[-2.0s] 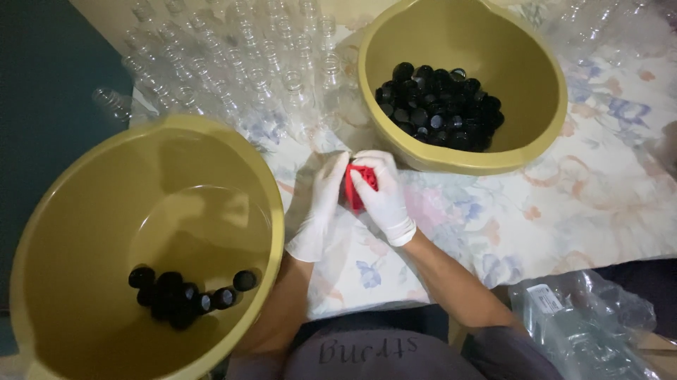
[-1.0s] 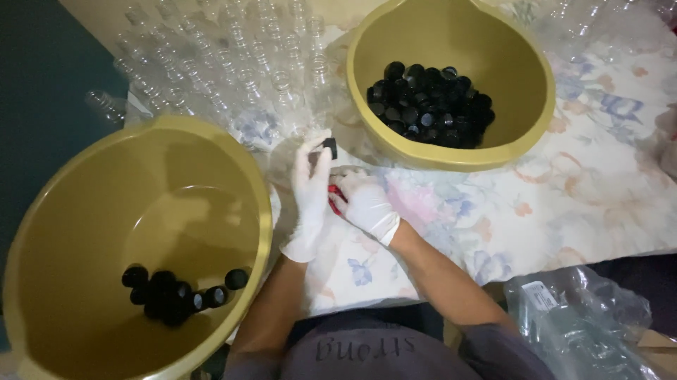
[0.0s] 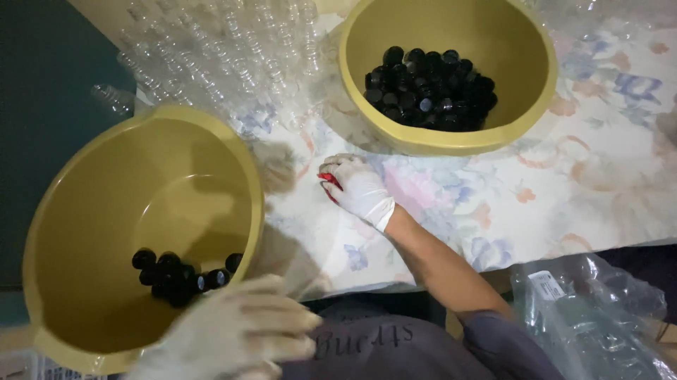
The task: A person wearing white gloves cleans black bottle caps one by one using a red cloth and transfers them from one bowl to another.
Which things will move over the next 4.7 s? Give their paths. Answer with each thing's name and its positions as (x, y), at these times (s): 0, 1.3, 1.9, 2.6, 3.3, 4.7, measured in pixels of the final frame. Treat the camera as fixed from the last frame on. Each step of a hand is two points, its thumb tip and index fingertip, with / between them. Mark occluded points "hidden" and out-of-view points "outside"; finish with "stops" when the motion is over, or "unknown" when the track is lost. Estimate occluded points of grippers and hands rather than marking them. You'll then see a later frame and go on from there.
red cloth: (329, 182) (328, 180) (330, 180) (331, 177) (358, 154) (346, 163)
black bottle cap: hidden hidden hidden (207, 262) (334, 132) (336, 140)
left hand: (288, 377)/(318, 353) (185, 281)/(175, 275) (226, 278)/(221, 267) (207, 276)/(209, 229) (324, 124)/(337, 110) (346, 149)/(334, 128)
right hand: (324, 183)/(320, 175) (323, 180)/(319, 175) (324, 180)/(320, 175) (329, 186)/(321, 163) (350, 138)/(352, 129) (345, 145)/(341, 132)

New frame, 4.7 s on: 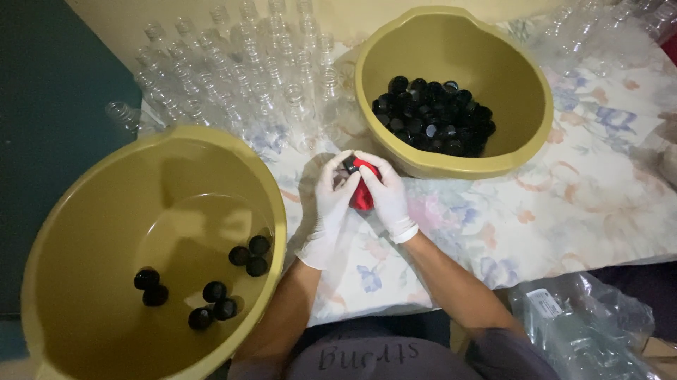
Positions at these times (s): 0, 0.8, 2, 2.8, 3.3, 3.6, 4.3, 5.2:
red cloth: (363, 186) (360, 181) (370, 189) (366, 184) (367, 182) (364, 189) (362, 194) (369, 206)
black bottle cap: (350, 164) (350, 191) (353, 191) (340, 172) (333, 161) (336, 161) (328, 159) (362, 176)
left hand: (360, 172)/(348, 151) (362, 188)/(358, 181) (359, 190)/(361, 172) (350, 168)/(353, 166) (329, 153)/(330, 152) (330, 158)/(330, 147) (322, 158)/(323, 151) (359, 181)/(365, 165)
right hand: (362, 168)/(358, 156) (354, 181)/(359, 150) (347, 171)/(353, 168) (352, 181)/(354, 162) (357, 172)/(361, 158) (360, 173)/(353, 159) (353, 171)/(352, 160) (360, 176)/(367, 155)

